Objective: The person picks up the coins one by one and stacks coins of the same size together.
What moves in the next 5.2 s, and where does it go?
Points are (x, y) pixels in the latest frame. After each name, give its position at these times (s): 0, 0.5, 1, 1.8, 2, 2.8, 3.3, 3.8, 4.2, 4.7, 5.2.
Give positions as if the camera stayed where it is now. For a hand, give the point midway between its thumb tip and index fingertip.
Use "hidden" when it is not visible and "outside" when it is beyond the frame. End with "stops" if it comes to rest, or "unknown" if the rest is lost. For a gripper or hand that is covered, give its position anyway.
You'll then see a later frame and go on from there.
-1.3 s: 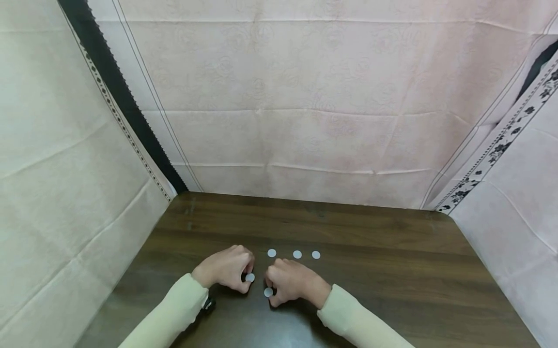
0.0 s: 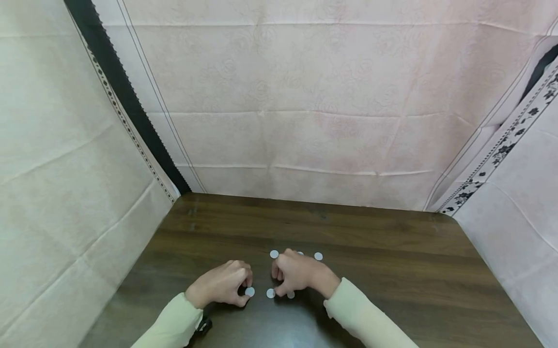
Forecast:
large silver coin: (274, 254) (274, 254) (274, 254) (272, 254) (273, 255) (271, 264) (264, 277) (258, 287) stops
right hand: (273, 285) (277, 258) (274, 257) (273, 257) (273, 258) (271, 268) (264, 279) (258, 290) stops

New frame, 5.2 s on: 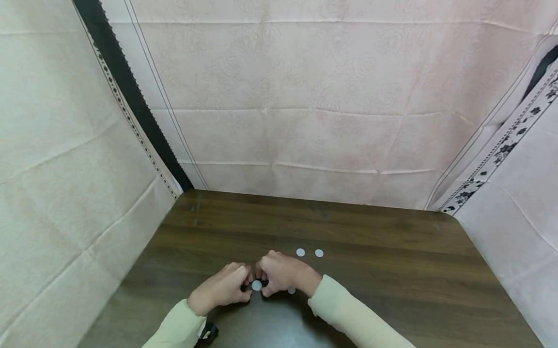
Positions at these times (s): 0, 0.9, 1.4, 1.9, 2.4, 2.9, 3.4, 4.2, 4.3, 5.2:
right hand: (260, 287) (257, 288) (257, 288) (257, 288) (258, 289) (258, 287) (279, 264) (299, 252) stops

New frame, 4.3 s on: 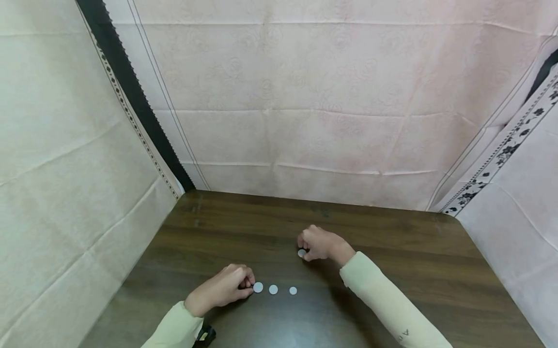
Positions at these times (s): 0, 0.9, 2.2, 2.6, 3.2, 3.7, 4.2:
small silver coin: (302, 253) (301, 255) (310, 287) stops
left hand: (250, 288) (250, 289) (249, 289) (250, 289) (283, 285) (303, 291) (307, 293)
right hand: (301, 253) (301, 257) (316, 286) (315, 290) stops

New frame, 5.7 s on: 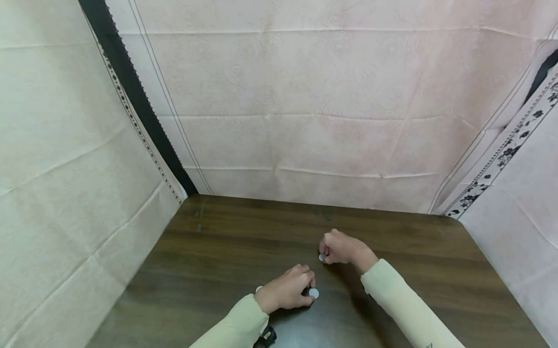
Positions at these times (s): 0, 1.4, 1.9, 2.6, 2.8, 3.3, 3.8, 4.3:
small silver coin: (323, 257) (327, 271) (327, 284) (320, 292) (317, 291) stops
right hand: (322, 259) (327, 274) (326, 287) (320, 294) (318, 295) stops

